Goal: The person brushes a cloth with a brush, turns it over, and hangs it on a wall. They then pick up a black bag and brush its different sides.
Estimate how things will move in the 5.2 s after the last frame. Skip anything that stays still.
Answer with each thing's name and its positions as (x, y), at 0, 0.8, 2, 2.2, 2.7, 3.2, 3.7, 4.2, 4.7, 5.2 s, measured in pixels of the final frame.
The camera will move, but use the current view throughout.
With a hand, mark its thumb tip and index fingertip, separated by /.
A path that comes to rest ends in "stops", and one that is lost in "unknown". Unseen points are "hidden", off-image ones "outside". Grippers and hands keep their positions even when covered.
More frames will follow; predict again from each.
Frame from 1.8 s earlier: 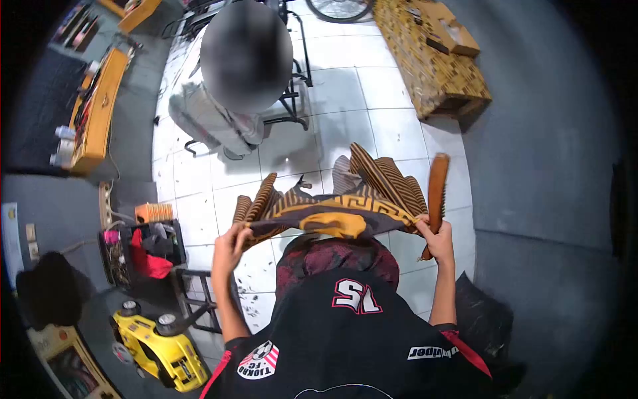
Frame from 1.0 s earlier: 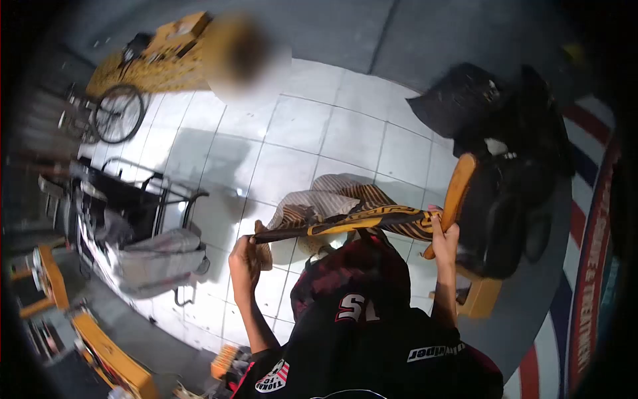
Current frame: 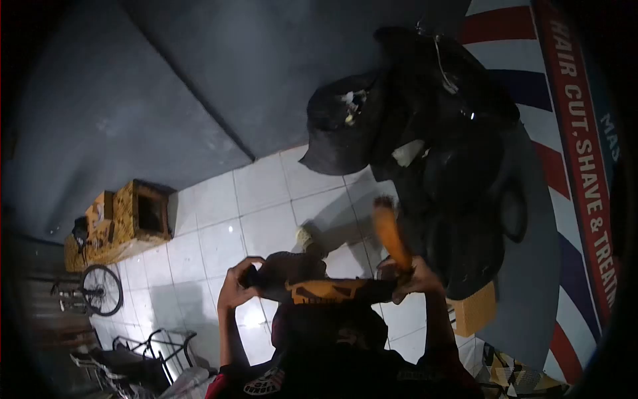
black and gold striped cape: (324, 289) (302, 65) outside outside outside outside outside outside outside outside
wooden hand brush: (392, 237) (342, 130) (341, 15) outside hidden hidden hidden hidden outside outside
left hand: (267, 287)/(262, 267) (297, 149)/(299, 147) (321, 1)/outside outside unknown
right hand: (392, 296)/(384, 270) (349, 151)/(349, 144) (356, 20)/(355, 21) outside unknown

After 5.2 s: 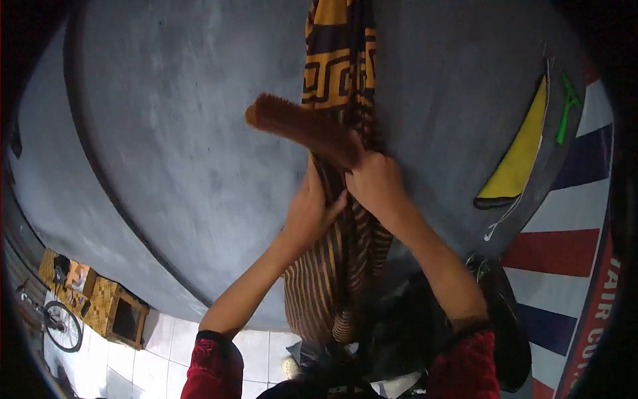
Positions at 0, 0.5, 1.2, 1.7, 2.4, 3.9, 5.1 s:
black and gold striped cape: (339, 165) (341, 169) (350, 195) (325, 217) (325, 217) hidden hidden
wooden hand brush: (305, 130) (312, 217) (311, 293) (340, 350) outside hidden hidden
left hand: (345, 195)/(311, 148) (333, 245)/(314, 211) (314, 308)/(311, 298) (324, 360)/(322, 345) outside unknown
right hand: (349, 164)/(347, 131) (343, 234)/(342, 214) (329, 307)/(335, 305) (346, 374)/(351, 352) outside unknown

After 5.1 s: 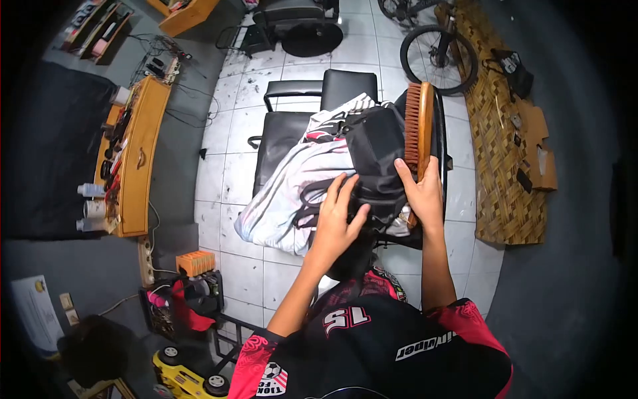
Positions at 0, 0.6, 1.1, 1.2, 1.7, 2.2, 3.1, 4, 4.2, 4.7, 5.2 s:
wooden hand brush: (420, 138) (402, 142) (355, 281) (353, 309) (377, 325) (380, 367) (503, 234) (486, 257) (480, 355) outside outside
black bag with straps: (374, 160) (368, 156) (309, 318) (305, 341) (321, 346) (327, 367) (434, 209) (409, 253) (408, 306) outside outside
pale patterned cape with dark trim: (289, 195) (289, 195) (289, 195) (289, 195) (296, 217) (299, 233) (322, 145) (308, 178) (296, 191) stops
left hand: (366, 207)/(355, 178) (378, 229)/(373, 215) (324, 337)/(330, 339) (319, 354)/(324, 357) (292, 286)/(287, 274) (288, 312)/(290, 310) outside/(388, 1) (365, 227)/(359, 198) (350, 276)/(345, 242) outside/(322, 384) outside
right hand: (402, 161)/(414, 161) (397, 187)/(410, 174) (341, 307)/(365, 295) (332, 329)/(354, 320) (348, 335)/(358, 325) (359, 369)/(366, 372) (438, 246)/(456, 224) (441, 265)/(452, 254) (439, 345)/(460, 337) outside outside

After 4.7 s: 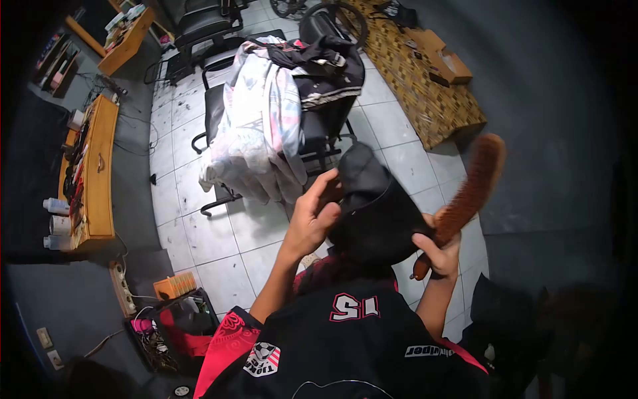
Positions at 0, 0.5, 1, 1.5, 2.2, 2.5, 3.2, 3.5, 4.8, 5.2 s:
wooden hand brush: (467, 199) (426, 261) (444, 310) (459, 347) (488, 349) (512, 342) (490, 345) (469, 335) (473, 348) (475, 328)
black bag with straps: (379, 211) (416, 275) (445, 332) (451, 368) (481, 373) (491, 367) (508, 371) (511, 377) (513, 391) (508, 394)
left hand: (339, 206)/(335, 171) (408, 272)/(397, 269) (442, 339)/(439, 334) (446, 374)/(443, 368) (485, 379)/(482, 377) (483, 372)/(482, 369) (509, 368)/(509, 366) (509, 385)/(509, 381) outside outside
right hand: (417, 239)/(420, 222) (425, 294)/(437, 279) (449, 329)/(453, 317) (464, 358)/(461, 356) (482, 370)/(480, 357) (503, 361)/(502, 356) (498, 350)/(488, 349) (473, 335)/(474, 333) (483, 346)/(482, 347) (483, 332)/(482, 332)

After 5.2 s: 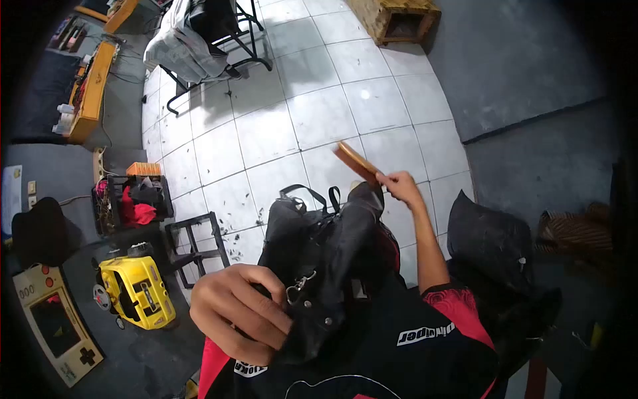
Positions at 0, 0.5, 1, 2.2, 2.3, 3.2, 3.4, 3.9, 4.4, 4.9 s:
wooden hand brush: (359, 165) (370, 209) (324, 149) (350, 188) (318, 159) (305, 146) (291, 145) (319, 152) (365, 203) (297, 142)
black bag with straps: (317, 264) (291, 254) (293, 195) (223, 212) (240, 207) (252, 196) (238, 197) (247, 196) (227, 185) (254, 182)
left hand: (264, 356)/(261, 350) (238, 330)/(240, 330) (276, 186)/(276, 173) (191, 189)/(180, 175) (211, 178)/(201, 165) (230, 163)/(225, 148) (210, 165)/(203, 148) (220, 168)/(214, 155) (201, 168)/(196, 152) (234, 157)/(229, 140)
right hand: (380, 178)/(385, 187) (382, 208)/(394, 211) (340, 201)/(333, 203) (360, 196)/(370, 202) (343, 181)/(347, 200) (331, 188)/(332, 208) (318, 185)/(326, 200) (346, 177)/(349, 195) (374, 197)/(385, 204) (329, 179)/(332, 197)

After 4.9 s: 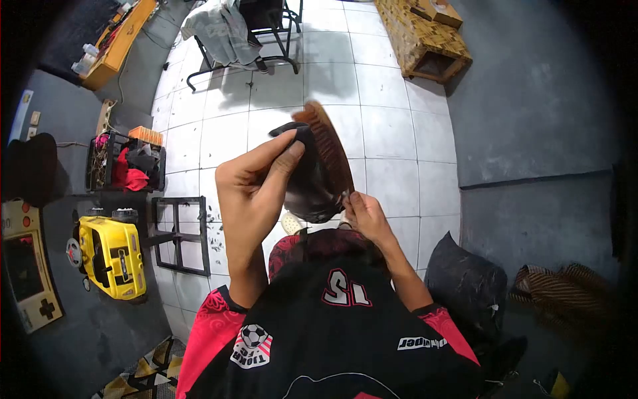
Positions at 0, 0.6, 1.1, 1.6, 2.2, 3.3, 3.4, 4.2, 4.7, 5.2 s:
wooden hand brush: (329, 152) (351, 147) (354, 216) (326, 175) (352, 152) (348, 185) (352, 200) (345, 200) (282, 136) (290, 162)
black bag with straps: (309, 180) (325, 184) (314, 186) (308, 189) (316, 181) (295, 167) (306, 172) (262, 160) (208, 163) (187, 169)
left hand: (297, 149)/(295, 131) (311, 160)/(325, 139) (276, 178)/(311, 147) (290, 150)/(293, 122) (311, 159)/(295, 117) (244, 141)/(234, 110) (264, 144)/(256, 113) (258, 158)/(209, 116) (210, 164)/(173, 126) (184, 164)/(165, 135)
right hand: (351, 194)/(347, 211) (368, 196)/(358, 219) (363, 220)/(373, 224) (348, 203)/(347, 217) (368, 217)/(358, 229) (359, 197)/(362, 205) (360, 208)/(361, 213) (354, 209)/(358, 215) (300, 191)/(303, 195) (307, 194)/(306, 210)

